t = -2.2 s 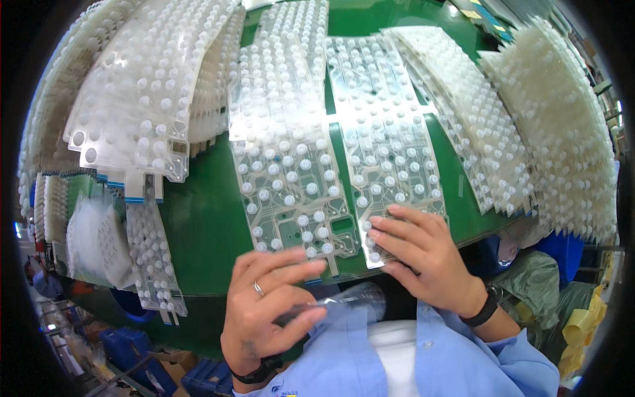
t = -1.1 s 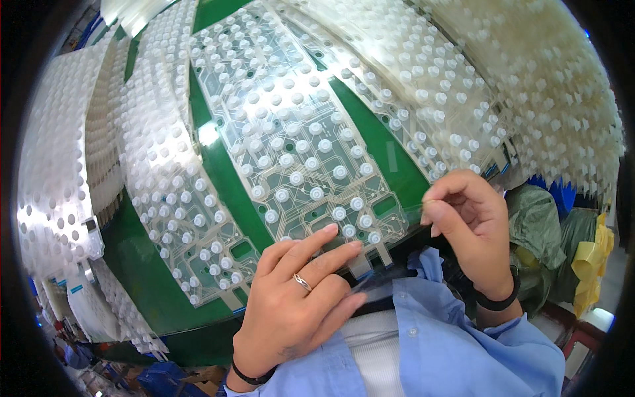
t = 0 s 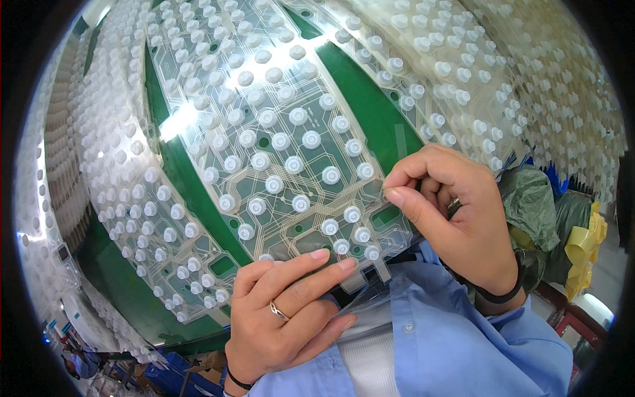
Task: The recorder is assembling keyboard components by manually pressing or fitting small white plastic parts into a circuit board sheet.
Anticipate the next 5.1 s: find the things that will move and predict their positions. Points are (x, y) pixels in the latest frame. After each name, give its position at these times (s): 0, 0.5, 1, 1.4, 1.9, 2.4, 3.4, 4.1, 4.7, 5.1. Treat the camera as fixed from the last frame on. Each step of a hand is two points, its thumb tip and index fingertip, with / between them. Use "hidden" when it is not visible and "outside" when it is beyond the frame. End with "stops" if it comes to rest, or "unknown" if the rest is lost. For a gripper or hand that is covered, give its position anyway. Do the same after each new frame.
clear keyboard circuit sheet with white domes: (263, 104) (264, 105) (261, 123) (265, 121) (264, 122) (266, 119) (264, 123) (286, 122) (410, 20) (424, 32)
clear keyboard circuit sheet with white domes: (127, 174) (127, 174) (127, 174) (127, 174) (127, 174) (127, 174) (127, 174) (127, 174) (110, 167) (138, 187)
clear plastic backing film: (362, 298) (364, 296) (344, 325) (360, 331) (387, 311) (388, 290) (390, 286) (333, 304) (276, 315) (342, 316)
left hand: (344, 318)/(318, 320) (344, 315)/(320, 320) (353, 324)/(321, 327) (351, 326)/(332, 333) (376, 323)/(349, 325) (364, 311)/(339, 315) (366, 310)/(341, 312) (350, 342)/(325, 340) (245, 338)/(233, 329) (345, 321)/(317, 319)
right hand: (398, 194)/(396, 189) (395, 194)/(393, 186) (375, 327)/(373, 305) (393, 319)/(392, 314) (447, 251)/(444, 243) (406, 228)/(403, 223) (406, 230)/(399, 217) (391, 278)/(395, 278) (527, 113)/(550, 78) (349, 326)/(338, 306)

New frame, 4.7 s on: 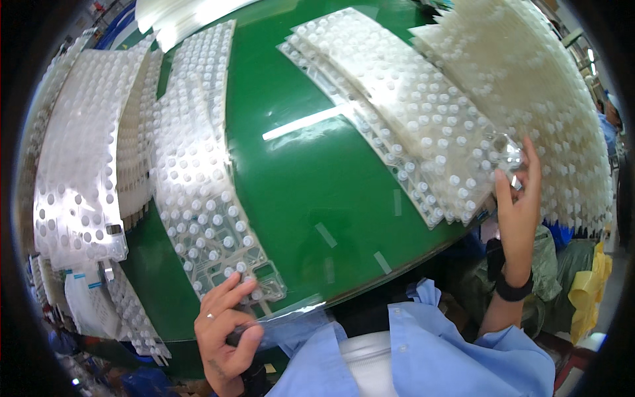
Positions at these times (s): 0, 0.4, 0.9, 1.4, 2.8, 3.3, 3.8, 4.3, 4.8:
clear keyboard circuit sheet with white domes: (417, 104) (420, 125) stops
clear keyboard circuit sheet with white domes: (196, 179) (222, 198) (222, 198) (231, 194) (239, 195) (239, 196) (231, 210) stops
clear plastic backing film: (293, 320) (346, 317) (331, 330) (330, 321) (329, 324) (319, 325) (316, 341) (325, 341) (349, 341)
left hand: (264, 333)/(253, 327) (347, 329)/(325, 324) (347, 337)/(314, 333) (315, 335)/(284, 332) (315, 338)/(284, 338) (305, 337)/(272, 334) (322, 345)/(307, 335) (331, 352)/(308, 349) (312, 357)/(297, 354)
right hand: (503, 172)/(523, 138) (351, 319)/(346, 298) (341, 338)/(335, 327) (352, 241)/(349, 237) (338, 241)/(338, 238) (355, 289)/(322, 279) (340, 337)/(330, 327) (344, 349)/(336, 349) (350, 283)/(344, 277)

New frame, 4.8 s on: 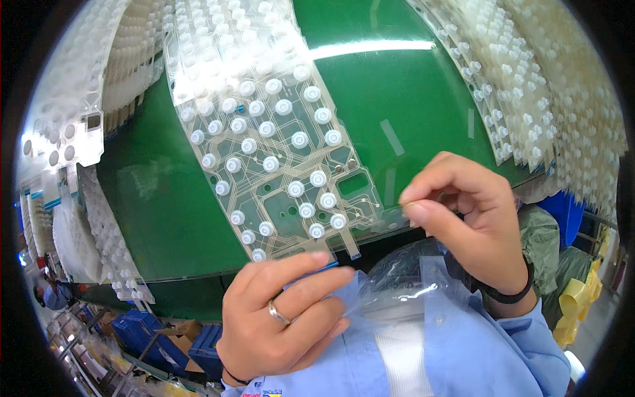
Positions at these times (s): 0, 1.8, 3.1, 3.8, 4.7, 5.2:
clear keyboard circuit sheet with white domes: (253, 99) (253, 99) (473, 32) (476, 28) stops
clear keyboard circuit sheet with white domes: hidden hidden (184, 10) (213, 29) outside (325, 20)
clear keyboard circuit sheet with white domes: hidden hidden hidden hidden (237, 81) (219, 79)
clear plastic backing film: (397, 293) (388, 306) hidden hidden hidden hidden
clear film sheet with small dots: hidden hidden (73, 253) (73, 253) (73, 253) (83, 231)
left hand: (344, 314)/(323, 308) (320, 306)/(298, 306) (103, 324)/(99, 306) (176, 287)/(165, 258) (266, 236)/(237, 182) (85, 243)/(81, 242)
right hand: (413, 212)/(409, 202) (404, 182)/(413, 154) (570, 137)/(582, 127) (372, 229)/(351, 147) (446, 179)/(410, 123) (382, 202)/(366, 139)

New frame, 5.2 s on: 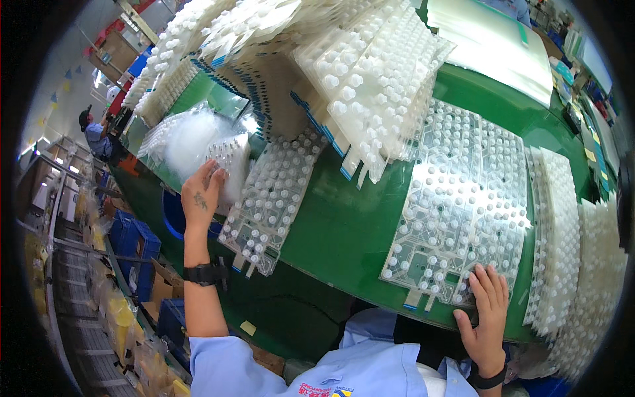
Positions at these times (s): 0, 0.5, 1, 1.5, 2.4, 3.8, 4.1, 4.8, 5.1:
clear keyboard circuit sheet with white domes: (496, 206) (493, 221) (493, 221) (493, 221) (486, 235) (489, 239) (493, 238) stops
clear film sheet with small dots: (226, 161) (466, 339) (465, 352) (477, 348) (465, 350) (467, 349) (475, 347) (474, 339) (459, 351)
left hand: (218, 169)/(208, 162) (443, 358)/(454, 325) (448, 340)/(462, 324) (451, 345)/(453, 335) (447, 352)/(445, 341) (444, 352)/(444, 340) (454, 346)/(450, 337) (449, 331)/(441, 327) (438, 348)/(435, 340)
right hand: (457, 314)/(473, 278) (490, 314)/(474, 301) (474, 350)/(488, 327) (488, 348)/(495, 337) (502, 314)/(502, 310) (497, 321)/(503, 304) (502, 325)/(515, 307) (487, 353)/(496, 347) (508, 315)/(508, 312)

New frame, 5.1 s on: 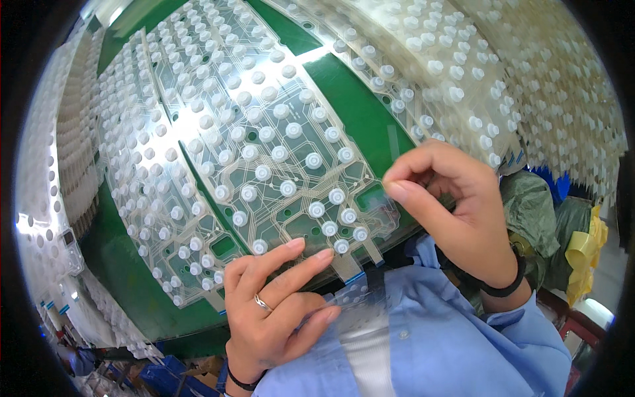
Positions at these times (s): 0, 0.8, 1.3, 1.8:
right hand: (397, 191)/(394, 185) (380, 174)/(376, 169) (387, 170)/(385, 169) (380, 175)/(378, 170)

